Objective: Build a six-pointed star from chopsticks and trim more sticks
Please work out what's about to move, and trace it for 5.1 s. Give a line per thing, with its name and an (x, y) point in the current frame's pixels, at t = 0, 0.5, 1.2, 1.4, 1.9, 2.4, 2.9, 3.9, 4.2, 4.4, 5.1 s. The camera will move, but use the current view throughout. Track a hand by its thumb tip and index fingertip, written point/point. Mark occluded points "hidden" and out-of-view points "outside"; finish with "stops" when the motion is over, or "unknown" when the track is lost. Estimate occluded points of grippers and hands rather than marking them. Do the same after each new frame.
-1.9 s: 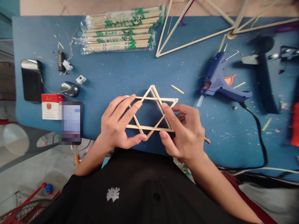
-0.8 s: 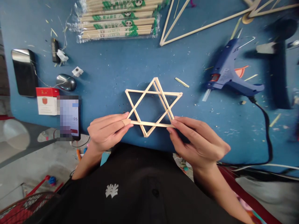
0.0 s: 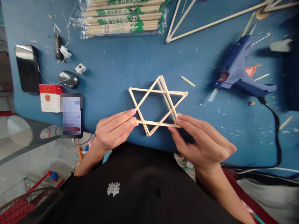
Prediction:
six-pointed chopstick star: (156, 106) (156, 107) (157, 106) (156, 106) (156, 108) (156, 109) (156, 109) (159, 106) (162, 103) stops
left hand: (134, 123)/(138, 121) (138, 124)/(139, 119) (141, 122)/(145, 115) (141, 121)/(145, 115) (143, 130)/(148, 109) (147, 143)/(148, 104) (151, 144)/(149, 102) (156, 130)/(168, 114) (166, 131)/(178, 110) (166, 130)/(176, 108) (167, 129)/(177, 107)
right hand: (173, 125)/(174, 121) (171, 125)/(175, 121) (171, 125)/(170, 126) (170, 125)/(170, 126) (160, 133)/(172, 121) (153, 146)/(172, 113) (152, 144)/(172, 110) (183, 143)/(182, 108) (185, 144)/(183, 106) stops

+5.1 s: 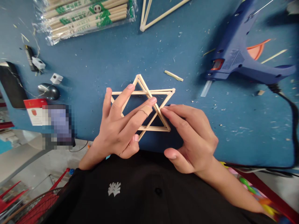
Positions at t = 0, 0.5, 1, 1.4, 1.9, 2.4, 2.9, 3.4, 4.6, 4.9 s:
left hand: (145, 139)/(157, 111) (144, 136)/(154, 109) (145, 140)/(157, 110) (147, 139)/(155, 108) (149, 140)/(152, 108) (127, 137)/(109, 113) (114, 131)/(85, 97) unknown
right hand: (164, 156)/(161, 109) (168, 158)/(162, 116) (166, 148)/(161, 114) (167, 146)/(160, 116) (163, 140)/(160, 118) (151, 135)/(164, 119) (162, 128)/(167, 126) unknown

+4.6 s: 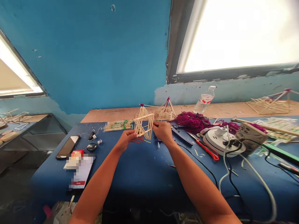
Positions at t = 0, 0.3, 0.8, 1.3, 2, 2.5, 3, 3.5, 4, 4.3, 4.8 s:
six-pointed chopstick star: (144, 124) (146, 125) (140, 120) (143, 118) (140, 128) (140, 131) (138, 126) (134, 123) (139, 120) (138, 119) (140, 122)
left hand: (138, 133)/(142, 134) (148, 138)/(146, 133) (137, 125)/(140, 128) (137, 128)/(137, 121) (135, 125)/(134, 128) (137, 127)/(135, 129) (132, 125)/(133, 125) (134, 127)/(133, 121) (133, 126)/(131, 122) (132, 125)/(131, 122) (134, 126)/(133, 125)
right hand: (151, 123)/(150, 127) (153, 123)/(152, 126) (146, 126)/(146, 128) (143, 129)/(145, 127) (149, 125)/(150, 120) (146, 128)/(149, 129) (151, 120)/(149, 123) (145, 128)/(148, 126) (151, 122)/(154, 121) (151, 122)/(151, 117) (143, 128)/(144, 127)

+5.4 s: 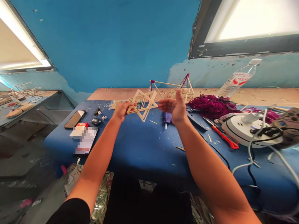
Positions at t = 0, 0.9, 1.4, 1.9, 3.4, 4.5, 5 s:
six-pointed chopstick star: (143, 105) (135, 122) (122, 100) hidden (123, 100) stops
small bunch of chopsticks: hidden hidden hidden hidden (127, 103) (137, 111) (157, 108)
left hand: (135, 103)/(135, 106) (132, 117)/(130, 114) (120, 103)/(118, 102) unknown
right hand: (178, 89)/(160, 104) (168, 94)/(165, 101) (166, 95)/(163, 102) (164, 95)/(161, 104) (165, 93)/(161, 103) (147, 106)/(147, 105) (151, 102)/(153, 112)

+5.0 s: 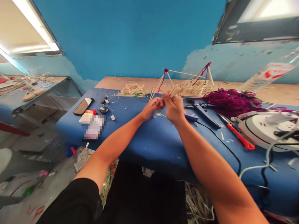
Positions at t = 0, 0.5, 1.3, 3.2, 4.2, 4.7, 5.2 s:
small bunch of chopsticks: (167, 100) (152, 105) (162, 110) (163, 116) (153, 121) stops
smartphone with lit timer screen: (94, 128) (94, 128) (94, 128) (94, 128) (94, 128) (94, 124) (96, 119)
left hand: (163, 105)/(161, 102) (154, 89)/(149, 107) (148, 85)/(152, 98) (153, 120)/(148, 121) (98, 142)/(71, 132) (96, 136)/(74, 128) (97, 128)/(76, 122)
right hand: (163, 92)/(163, 103) (148, 109)/(144, 109) (165, 115)/(167, 118) outside (142, 133)/(140, 124) stops

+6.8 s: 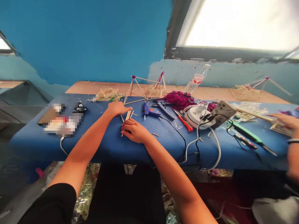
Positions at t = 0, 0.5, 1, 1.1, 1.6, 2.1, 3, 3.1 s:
small bunch of chopsticks: (127, 121) (126, 121) (128, 119) (128, 120) (130, 105) (126, 105) stops
left hand: (132, 109)/(121, 109) (126, 111)/(121, 117) (118, 104)/(117, 105) (118, 102)/(118, 105) (122, 92)/(124, 102) (127, 92)/(132, 94) (126, 93)/(132, 96) (124, 91)/(130, 94)
right hand: (121, 133)/(121, 132) (126, 124)/(128, 123) (123, 120)/(125, 116) (124, 121)/(125, 117) (125, 102)/(124, 103) (121, 101)/(122, 103) (123, 102)/(120, 104) (123, 102)/(119, 104)

